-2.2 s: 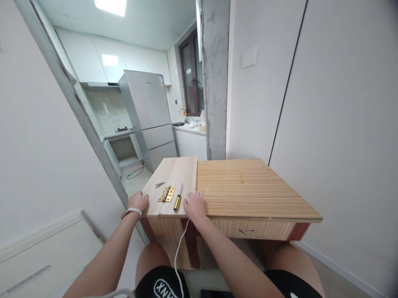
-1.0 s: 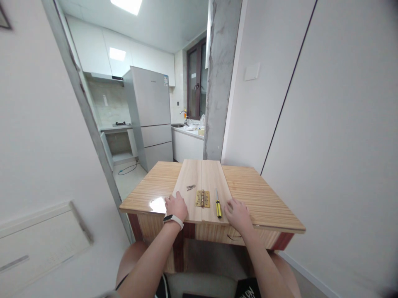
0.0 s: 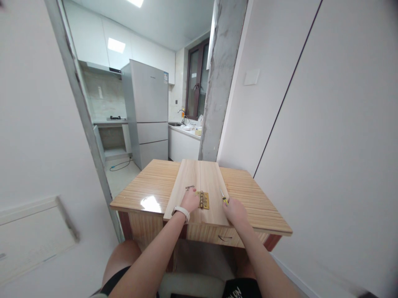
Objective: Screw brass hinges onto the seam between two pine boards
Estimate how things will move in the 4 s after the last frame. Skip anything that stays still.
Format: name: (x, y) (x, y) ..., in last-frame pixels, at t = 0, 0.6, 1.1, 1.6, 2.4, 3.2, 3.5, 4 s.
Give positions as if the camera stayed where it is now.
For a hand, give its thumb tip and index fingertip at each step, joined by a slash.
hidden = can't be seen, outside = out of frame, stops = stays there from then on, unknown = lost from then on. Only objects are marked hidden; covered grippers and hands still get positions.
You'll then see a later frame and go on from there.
brass hinge: (202, 200) (201, 200) (201, 200) (205, 194) (219, 172) (221, 169) (220, 168) (225, 175)

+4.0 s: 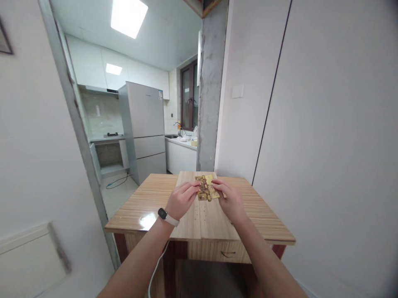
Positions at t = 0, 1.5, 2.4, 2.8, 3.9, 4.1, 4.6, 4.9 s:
brass hinge: (207, 188) (203, 190) (200, 211) stops
left hand: (197, 190)/(203, 190) (200, 192)/(198, 191) (199, 209)/(198, 210) (195, 210)/(196, 213) (197, 220)/(195, 204) stops
right hand: (217, 189)/(210, 188) (208, 191)/(209, 192) (203, 209)/(205, 211) (206, 210)/(207, 213) (200, 220)/(199, 212) stops

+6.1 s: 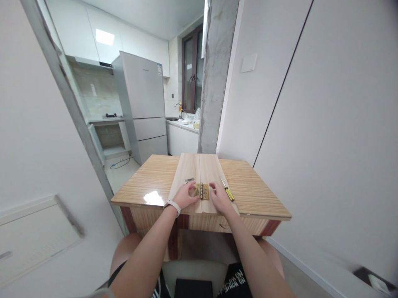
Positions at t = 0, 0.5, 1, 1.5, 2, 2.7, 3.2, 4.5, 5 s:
small metal screw: hidden hidden hidden hidden hidden hidden (186, 182) (189, 183) (198, 182)
left hand: (199, 199)/(196, 183) (200, 199)/(196, 183) (199, 199)/(196, 183) (194, 194)/(196, 183) (193, 195)/(196, 183) (193, 195)/(197, 183) (186, 185)/(187, 181) (187, 185)/(188, 187) (197, 181)/(199, 182)

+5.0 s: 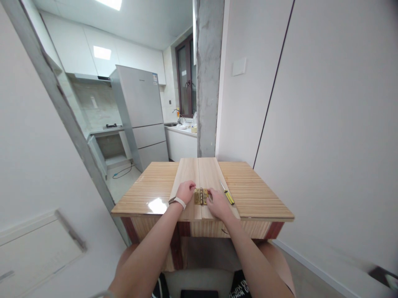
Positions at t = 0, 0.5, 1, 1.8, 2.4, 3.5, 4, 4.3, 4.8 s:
yellow and black screwdriver: (228, 195) (228, 195) (228, 195) (228, 195) (226, 192) (203, 176) (200, 175) stops
right hand: (209, 198)/(206, 193) (209, 198)/(207, 193) (209, 198)/(206, 192) (209, 199)/(206, 193) (227, 196)/(230, 193) (205, 171)/(202, 171) (202, 170)/(197, 173) (201, 169)/(195, 171) (191, 168)/(197, 166)

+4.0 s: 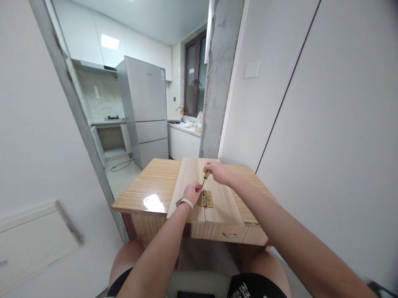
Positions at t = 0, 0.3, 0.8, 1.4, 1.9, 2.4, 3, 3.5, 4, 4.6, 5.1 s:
left hand: (201, 191)/(202, 189) (201, 191)/(203, 189) (203, 190)/(203, 190) (204, 190)/(203, 187) (205, 170)/(206, 159) (206, 170)/(208, 166) (204, 169)/(208, 165) (208, 169)/(210, 163) stops
right hand: (211, 172)/(205, 175) (209, 171)/(203, 172) (199, 170)/(204, 168) (202, 167)/(204, 168) (202, 165)/(206, 168) (210, 196)/(210, 194) stops

